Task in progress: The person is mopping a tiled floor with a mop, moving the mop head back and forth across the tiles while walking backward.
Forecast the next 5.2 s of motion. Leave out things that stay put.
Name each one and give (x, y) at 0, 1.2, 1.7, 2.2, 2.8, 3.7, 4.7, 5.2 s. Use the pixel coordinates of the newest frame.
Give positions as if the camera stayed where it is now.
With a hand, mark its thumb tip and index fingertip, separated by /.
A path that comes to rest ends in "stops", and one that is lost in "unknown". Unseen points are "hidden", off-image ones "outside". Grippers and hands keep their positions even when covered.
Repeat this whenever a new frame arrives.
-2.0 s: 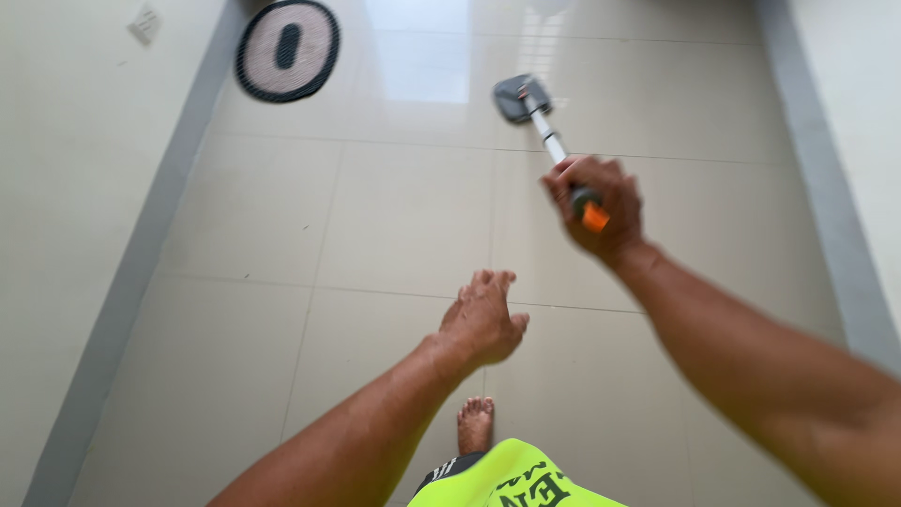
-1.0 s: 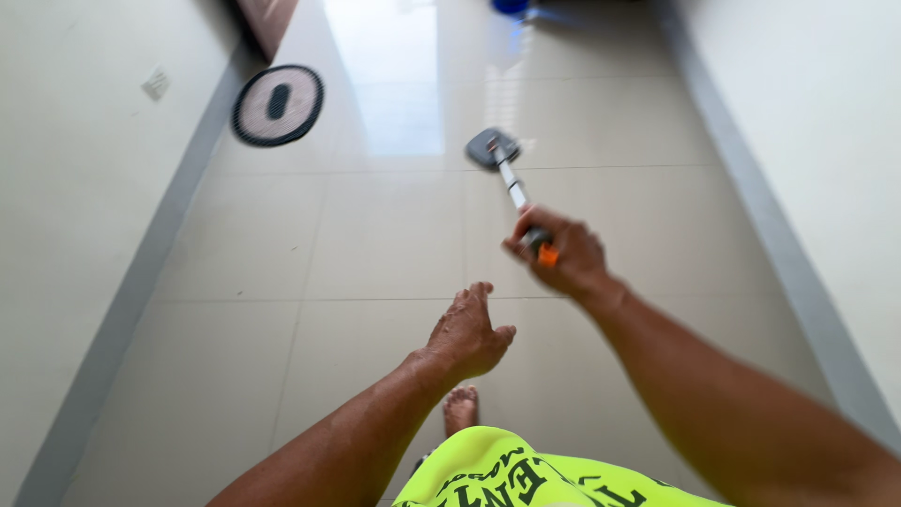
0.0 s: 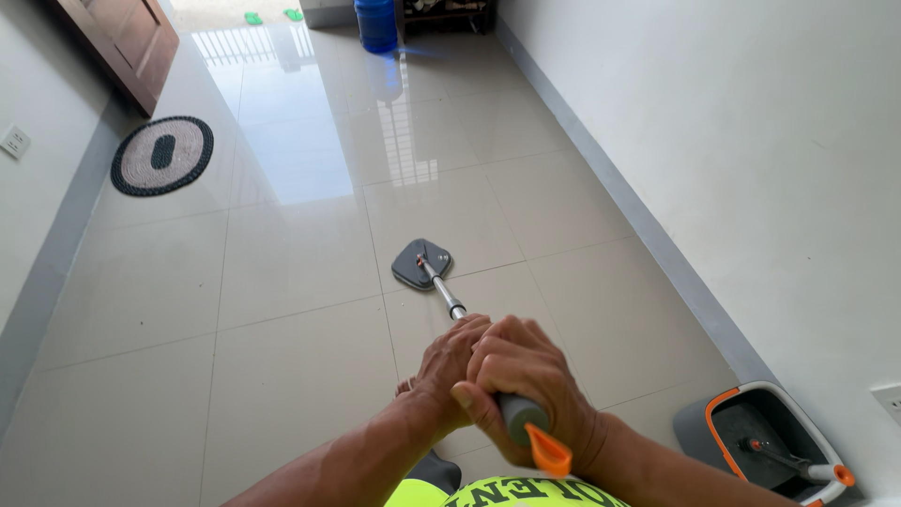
flat mop with gray head and orange loop: (455, 308) (345, 85) (321, 153) (414, 253) (483, 330) (318, 120) (356, 106) (428, 192)
left hand: (516, 368)/(504, 346) (280, 281)/(275, 259) (332, 254)/(315, 224) (463, 315)/(451, 265) (584, 395)/(571, 354) (322, 228)/(312, 206) (371, 225)/(349, 206) (477, 245)/(470, 198)
right hand: (448, 390)/(491, 400) (350, 91)/(363, 90) (330, 193)/(338, 191) (419, 330)/(443, 316) (489, 419)/(530, 429) (328, 171)/(341, 171) (364, 141)/(370, 137) (442, 235)/(460, 228)

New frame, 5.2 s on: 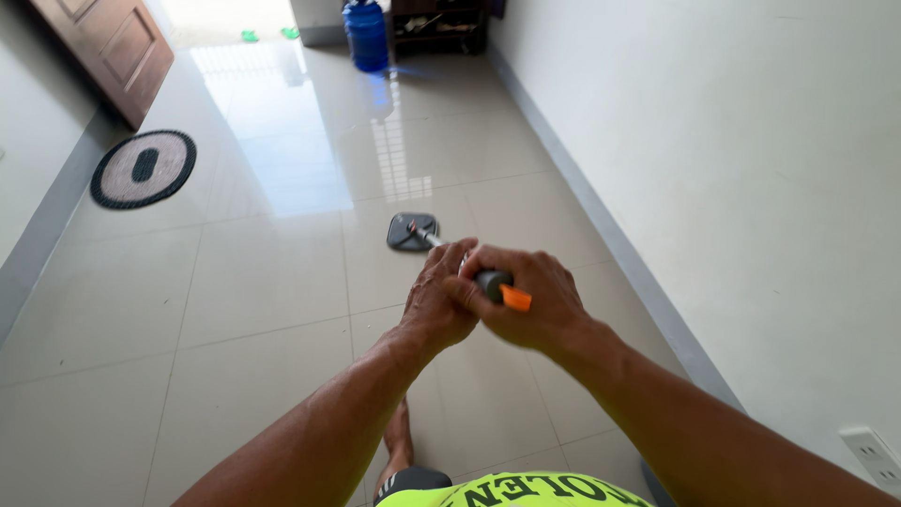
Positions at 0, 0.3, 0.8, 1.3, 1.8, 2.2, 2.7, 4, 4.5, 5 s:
flat mop with gray head and orange loop: (438, 244) (506, 334) (445, 265) (352, 151) (359, 98) (368, 119) (437, 194) (370, 157) (338, 96) (372, 107)
left hand: (482, 291)/(477, 246) (582, 389)/(565, 359) (511, 338)/(503, 310) (376, 239)/(360, 210) (319, 265)/(303, 248) (343, 256)/(327, 238) (465, 271)/(429, 234) (404, 223)/(394, 186) (311, 173)/(299, 152) (334, 204)/(319, 184)
right hand: (451, 290)/(468, 282) (535, 419)/(564, 398) (444, 328)/(474, 342) (352, 173)/(368, 180) (360, 113)/(372, 113) (374, 139)/(383, 135) (450, 227)/(461, 225) (382, 195)/(393, 199) (338, 105)/(356, 107) (377, 137)/(388, 128)

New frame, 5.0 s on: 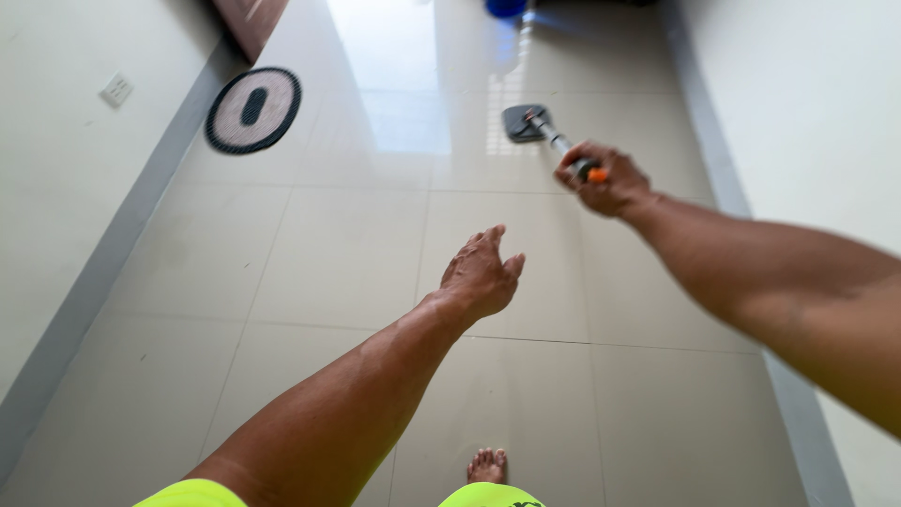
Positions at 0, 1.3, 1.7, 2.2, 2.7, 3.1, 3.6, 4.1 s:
flat mop with gray head and orange loop: (558, 142) outside (696, 271) (616, 123) (621, 113) (670, 219) outside outside
left hand: (519, 258)/(498, 227) outside (693, 329)/(687, 277) (589, 254)/(573, 224) (588, 258)/(570, 230) (662, 323)/(630, 271) outside outside
right hand: (556, 176)/(568, 167) outside (701, 299)/(724, 313) (636, 109)/(646, 126) (628, 132)/(636, 130) (685, 274)/(688, 272) outside outside

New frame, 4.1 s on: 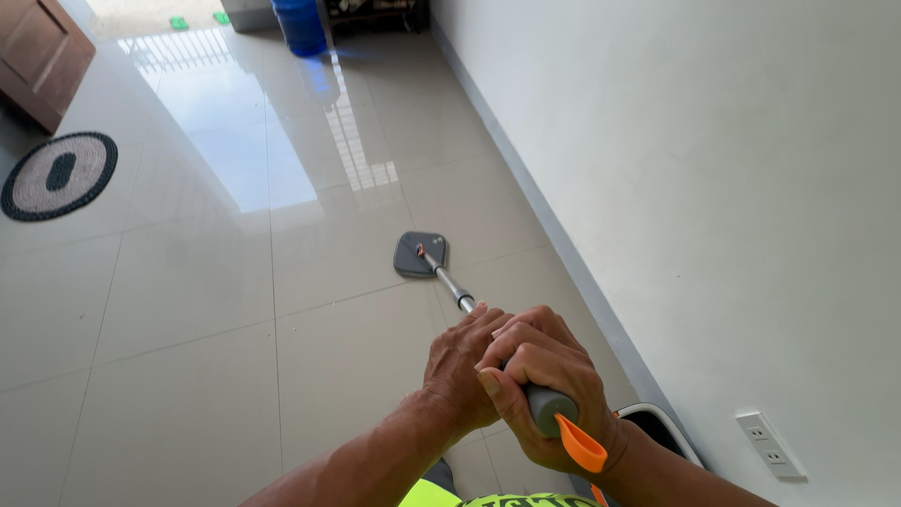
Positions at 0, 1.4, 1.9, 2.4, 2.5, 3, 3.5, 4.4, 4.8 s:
flat mop with gray head and orange loop: (463, 299) (297, 83) (321, 174) (450, 330) (464, 343) (369, 213) (296, 121) (427, 239) (623, 363)
left hand: (527, 367)/(522, 344) (247, 246)/(237, 228) (350, 255)/(326, 215) (536, 404)/(522, 376) (556, 411)/(545, 385) (426, 277)/(424, 246) (307, 208)/(302, 175) (477, 302)/(457, 248) (709, 465)/(688, 421)
right hand: (475, 375)/(512, 390) (307, 103)/(312, 98) (333, 213)/(343, 210) (487, 438)/(514, 416) (498, 450)/(537, 451) (374, 261)/(394, 271) (306, 140)/(321, 143) (452, 293)/(458, 282) (726, 506)/(736, 478)

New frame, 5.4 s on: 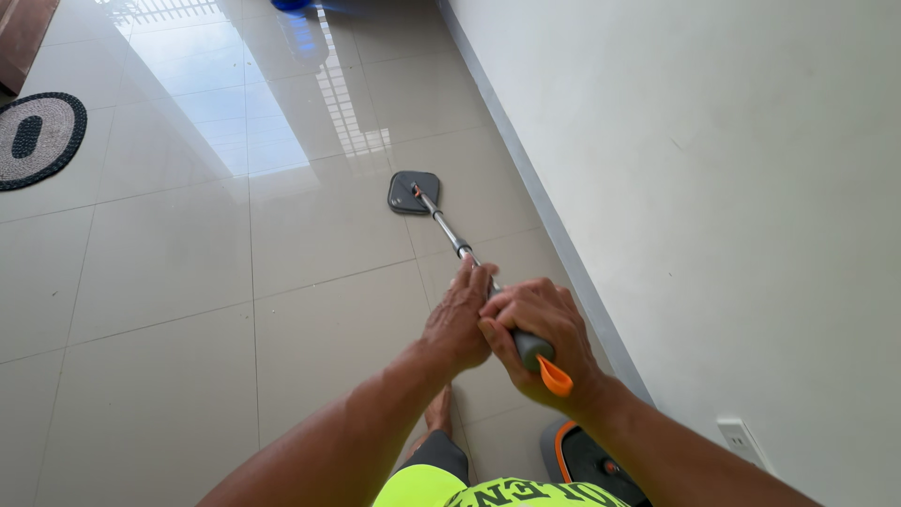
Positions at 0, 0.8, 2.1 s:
flat mop with gray head and orange loop: (462, 248) (338, 87) (728, 421)
left hand: (507, 327)/(503, 272) (316, 242)/(303, 209) (801, 485)/(778, 458)
right hand: (486, 323)/(504, 333) (348, 112)/(357, 115) outside

